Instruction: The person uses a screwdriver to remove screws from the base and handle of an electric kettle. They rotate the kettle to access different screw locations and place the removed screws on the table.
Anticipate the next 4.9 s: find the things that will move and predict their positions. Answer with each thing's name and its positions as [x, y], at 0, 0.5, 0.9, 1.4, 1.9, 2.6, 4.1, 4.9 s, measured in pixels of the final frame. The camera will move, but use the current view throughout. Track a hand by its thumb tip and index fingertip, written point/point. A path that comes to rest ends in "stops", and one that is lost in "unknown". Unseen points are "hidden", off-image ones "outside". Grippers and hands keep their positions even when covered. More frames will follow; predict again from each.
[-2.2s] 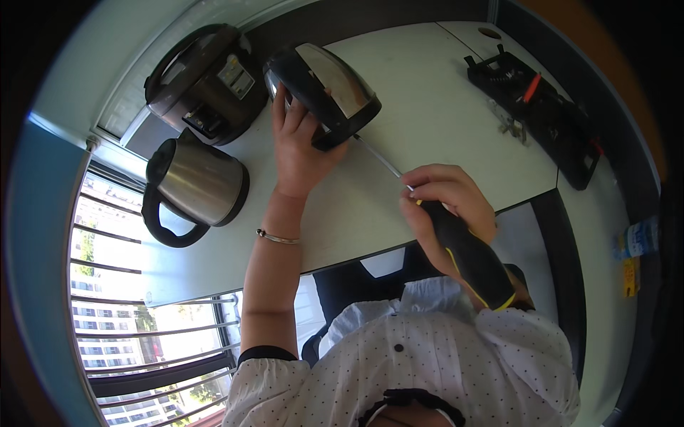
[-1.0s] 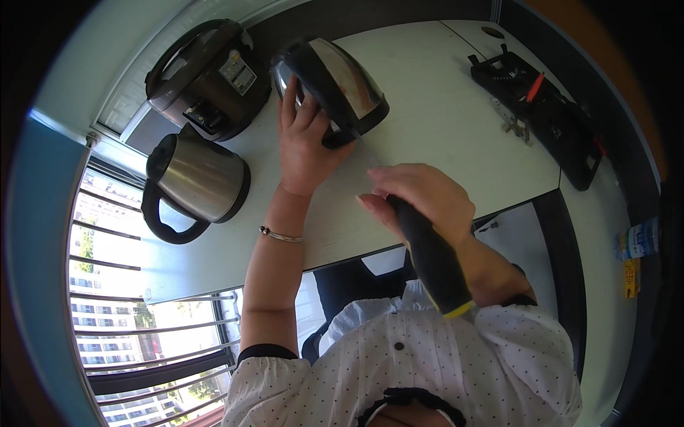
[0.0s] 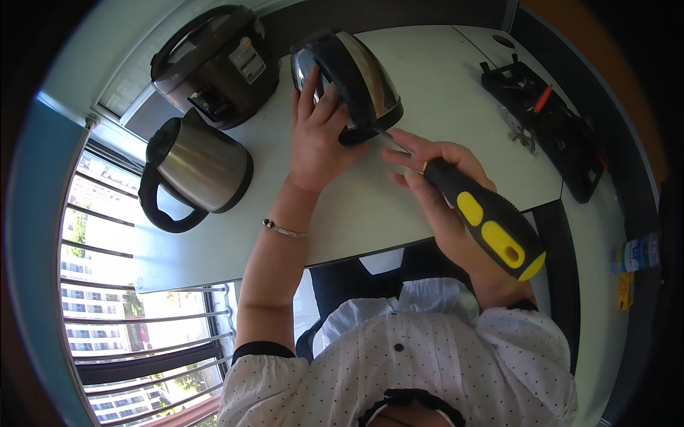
shiny steel electric kettle: [348, 85] [348, 83] [339, 82] [333, 76] [346, 75] [345, 96] [331, 106] [343, 115]
black and yellow screwdriver: [465, 200] [469, 194] [523, 188] [487, 93] [451, 101] [419, 135] [445, 89] [425, 98]
left hand: [361, 136]/[360, 104] [359, 138]/[360, 106] [346, 123]/[344, 84] [326, 130]/[313, 80] [331, 133]/[327, 90] [356, 156]/[345, 141] [264, 125]/[294, 110] [269, 129]/[300, 113]
right hand: [408, 177]/[412, 154] [395, 172]/[420, 149] [470, 151]/[476, 138] [452, 74]/[456, 72] [422, 85]/[426, 80] [387, 126]/[395, 113] [420, 77]/[419, 83] [401, 93]/[408, 88]

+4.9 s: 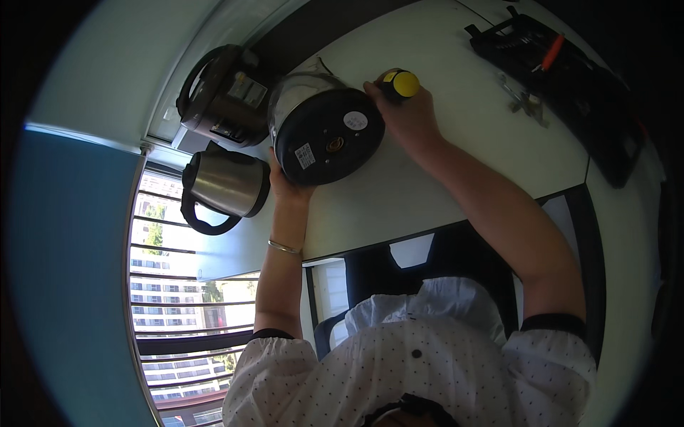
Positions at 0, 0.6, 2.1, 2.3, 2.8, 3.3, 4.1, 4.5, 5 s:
shiny steel electric kettle: [324, 124] [323, 125] [338, 112] [330, 107] [314, 67] [322, 58] [325, 57] [321, 61] [316, 62]
black and yellow screwdriver: [395, 86] [399, 85] [437, 73] [440, 74] [439, 74] [434, 77] [428, 80] [422, 87] [418, 90]
left hand: [270, 147]/[294, 127] [272, 147]/[298, 129] [289, 143]/[302, 151] [283, 141]/[298, 153] [293, 75]/[297, 81] [324, 66]/[316, 80] [312, 76]/[311, 83] [298, 84]/[298, 93] [322, 91]/[315, 94]
right hand: [364, 91]/[377, 80] [366, 89]/[377, 83] [393, 74]/[402, 78] [402, 72]/[410, 71] [407, 71]/[413, 69] [401, 74]/[407, 72] [396, 78]/[402, 77] [391, 84]/[397, 83] [389, 89]/[394, 87]

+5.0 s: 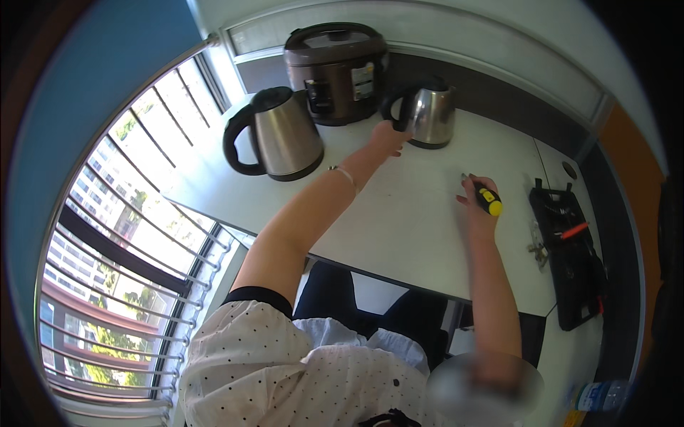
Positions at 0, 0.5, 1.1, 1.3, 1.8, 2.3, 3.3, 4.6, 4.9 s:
large brushed steel electric kettle: [280, 135] [280, 135] [297, 140] [306, 150] [346, 154] [357, 145] [355, 133] [373, 133] [374, 134]
black and yellow screwdriver: [483, 195] [482, 194] [480, 197] [477, 198] [476, 198] [471, 198] [489, 202] [436, 264] [431, 270]
left hand: [410, 135]/[399, 130] [243, 152]/[217, 141] [330, 169]/[325, 157] [366, 169]/[357, 157] [412, 202]/[400, 176] [402, 156]/[407, 134] [335, 90]/[347, 99] [364, 112]/[384, 103] [363, 113]/[384, 104]
right hand: [467, 180]/[469, 180] [463, 180]/[465, 176] [461, 183]/[464, 180] [458, 183]/[461, 183] [456, 184]/[461, 184] [451, 183]/[459, 184] [464, 178]/[471, 185] [406, 234]/[418, 241] [381, 232]/[407, 237]

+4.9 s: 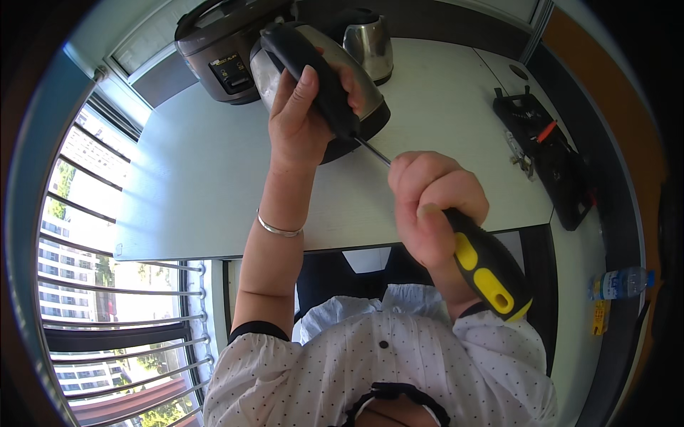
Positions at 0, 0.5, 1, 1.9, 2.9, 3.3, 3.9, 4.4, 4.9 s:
black and yellow screwdriver: [468, 241] [422, 270] [465, 208] [418, 250] [473, 189] [466, 218] [471, 191] [458, 207] [450, 224]
left hand: [303, 69]/[326, 51] [303, 70]/[326, 52] [303, 71]/[326, 51] [296, 79]/[323, 54] [306, 80]/[330, 57] [301, 79]/[326, 55] [288, 79]/[320, 54] [288, 78]/[320, 54] [268, 78]/[304, 50]
right hand: [391, 215]/[424, 210] [344, 239]/[375, 230] [384, 172]/[427, 146] [353, 208]/[368, 189] [407, 145]/[428, 110] [405, 187]/[429, 159] [401, 173]/[430, 157] [402, 203]/[399, 164] [402, 206]/[401, 188]

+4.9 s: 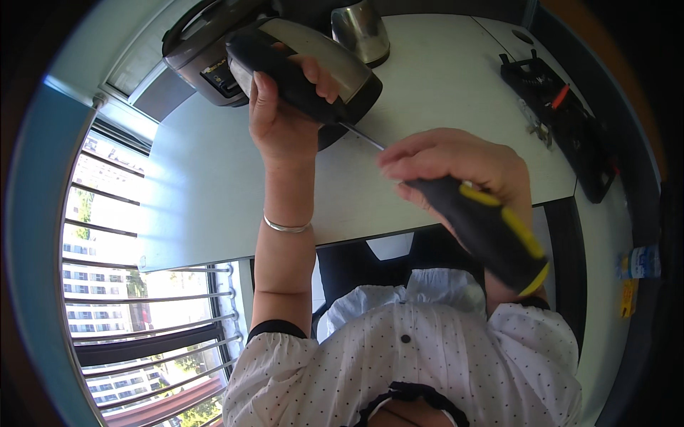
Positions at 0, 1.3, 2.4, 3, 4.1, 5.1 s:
large brushed steel electric kettle: [305, 78] [357, 77] [437, 97] [437, 97] [437, 97] [408, 76]
black and yellow screwdriver: [460, 207] [501, 181] [532, 197] [531, 203] [508, 179] [529, 179]
left hand: [248, 78]/[280, 43] [374, 84]/[386, 70] [290, 204]/[280, 179] [264, 213]/[269, 180] [428, 191]/[415, 131] [403, 123]/[403, 106]
right hand: [405, 191]/[399, 173] [474, 155]/[488, 157] [512, 161]/[524, 139] [510, 157]/[519, 152] [485, 156]/[498, 147] [512, 155]/[512, 151]

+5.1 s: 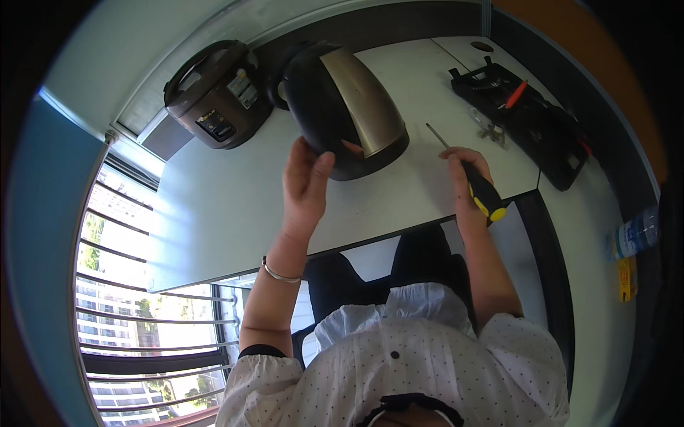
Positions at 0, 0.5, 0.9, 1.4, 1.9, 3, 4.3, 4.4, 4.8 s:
large brushed steel electric kettle: [344, 111] [305, 128] [302, 134] [306, 132] [307, 133] [305, 127] [307, 128] stops
black and yellow screwdriver: [473, 179] [506, 147] [465, 124] [422, 132] [384, 215] [385, 135] [433, 246] [437, 236] [445, 243]
left hand: [330, 151]/[334, 137] [282, 121]/[288, 110] [282, 124]/[282, 113] [305, 134]/[293, 116] [310, 134]/[295, 115] [322, 139]/[301, 117] [315, 143]/[303, 123] [315, 143]/[303, 123] [328, 150]/[311, 127]
right hand: [451, 160]/[453, 157] [489, 126]/[495, 115] [480, 86]/[455, 99] [386, 103]/[387, 122] [313, 235]/[344, 208] [303, 195]/[314, 149] [384, 227]/[375, 176] [379, 232]/[374, 179] [383, 241]/[407, 214]

